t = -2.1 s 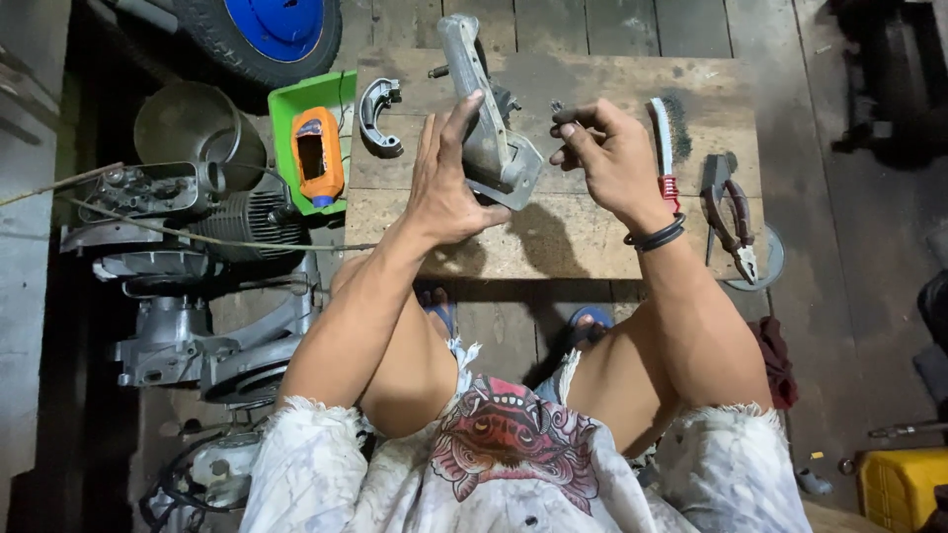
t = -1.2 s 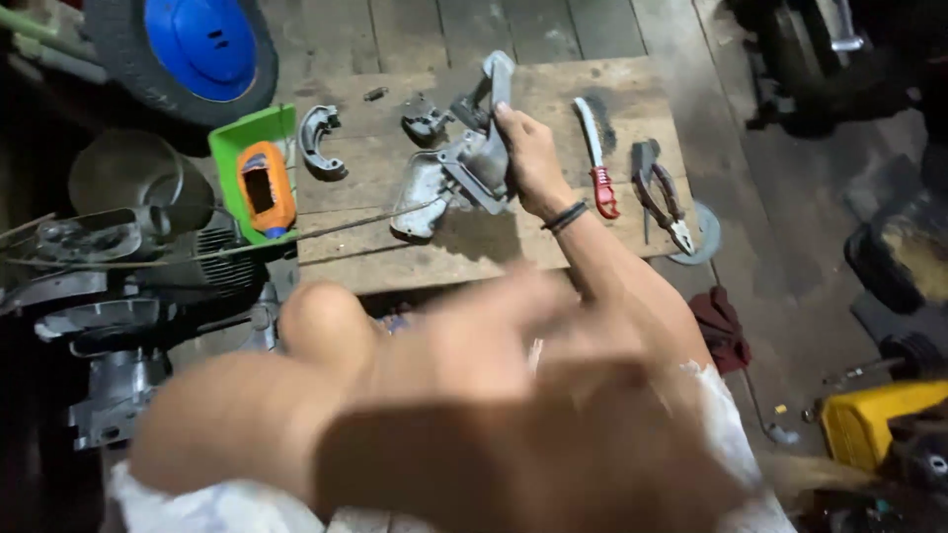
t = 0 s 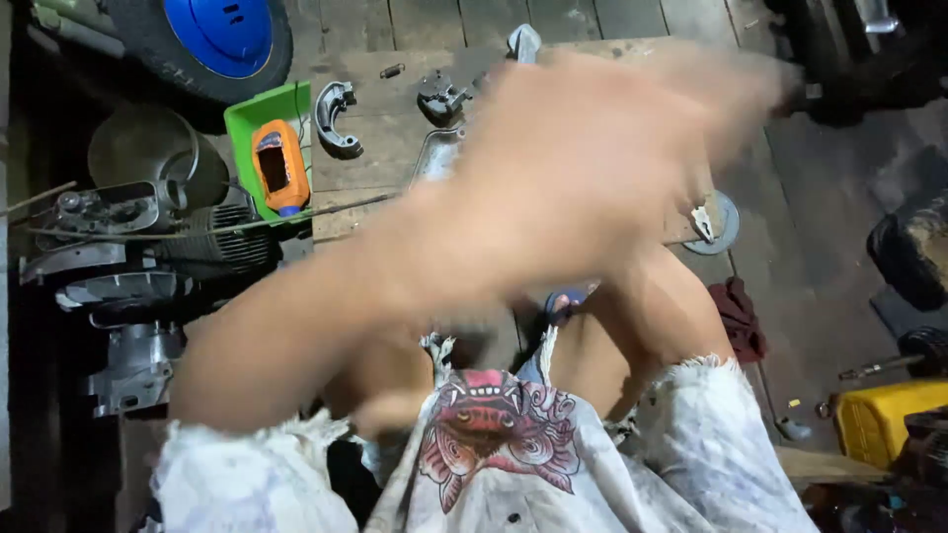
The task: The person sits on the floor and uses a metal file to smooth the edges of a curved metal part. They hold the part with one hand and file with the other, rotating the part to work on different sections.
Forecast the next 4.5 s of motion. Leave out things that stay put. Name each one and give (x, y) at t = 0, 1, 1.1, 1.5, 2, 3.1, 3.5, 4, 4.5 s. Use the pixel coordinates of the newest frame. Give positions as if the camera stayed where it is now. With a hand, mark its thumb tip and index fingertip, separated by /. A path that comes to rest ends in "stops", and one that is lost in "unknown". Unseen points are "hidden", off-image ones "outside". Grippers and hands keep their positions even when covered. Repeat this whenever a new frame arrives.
curved metal brake pedal assembly: (521, 47) (520, 96) (522, 95) (534, 107) (533, 114) (532, 113) (528, 115) (533, 123) (498, 84)
left hand: (683, 186)/(779, 82) (480, 167)/(466, 105) (481, 166)/(469, 98) (473, 154)/(471, 96) (499, 182)/(508, 110) (493, 205)/(498, 127) (506, 199)/(495, 123) (508, 201)/(499, 130) (481, 158)/(468, 78)
right hand: (523, 84)/(518, 112) (518, 98)/(515, 91) (518, 111)/(518, 93) (535, 110)/(538, 100) (543, 103)/(530, 107) (535, 109)/(529, 96) (537, 117)/(534, 102) (592, 131)/(592, 65) (542, 130)/(544, 124)

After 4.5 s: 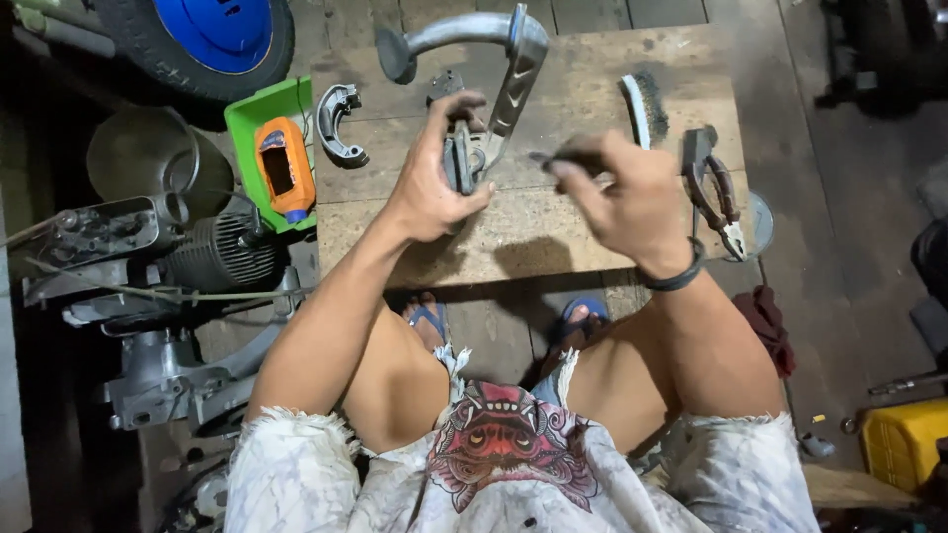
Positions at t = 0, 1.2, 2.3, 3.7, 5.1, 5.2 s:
curved metal brake pedal assembly: (510, 104) (524, 117) (526, 115) (529, 117) (534, 123) (532, 116)
small dark metal file: (548, 161) (522, 158) (529, 162) (526, 156) (531, 156) (523, 168)
left hand: (491, 183)/(476, 97) (495, 207)/(499, 116) (496, 202)/(502, 116) (495, 208)/(506, 116) (497, 212)/(507, 129) (496, 204)/(503, 124)
right hand: (559, 162)/(561, 153) (529, 160)/(542, 167) (521, 176)/(538, 173) (530, 162)/(540, 163) (531, 161)/(545, 162) (516, 177)/(530, 176)

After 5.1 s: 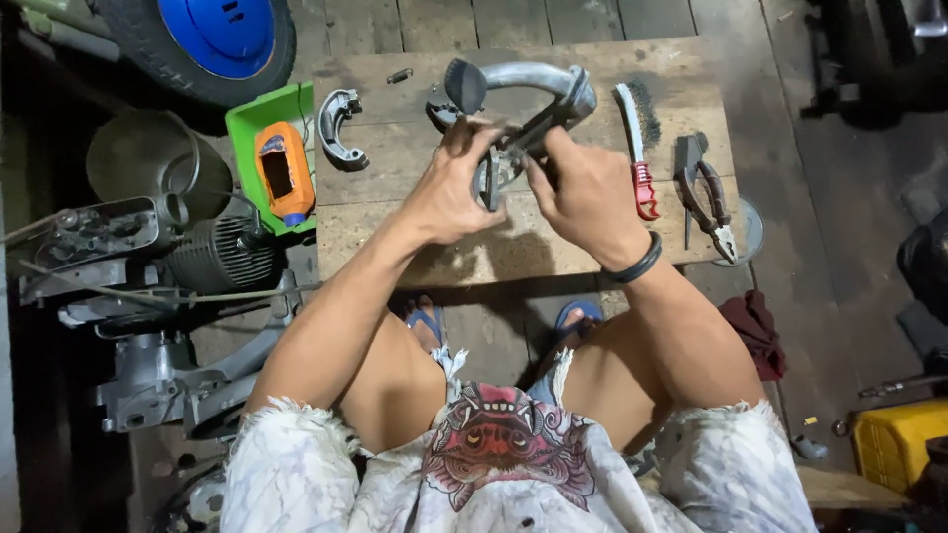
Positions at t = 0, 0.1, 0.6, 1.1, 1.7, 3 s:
right hand: (531, 162)/(544, 163) (516, 177)/(529, 177) (512, 181)/(530, 179) (516, 171)/(532, 173) (526, 156)/(545, 167) (545, 157)/(554, 162)

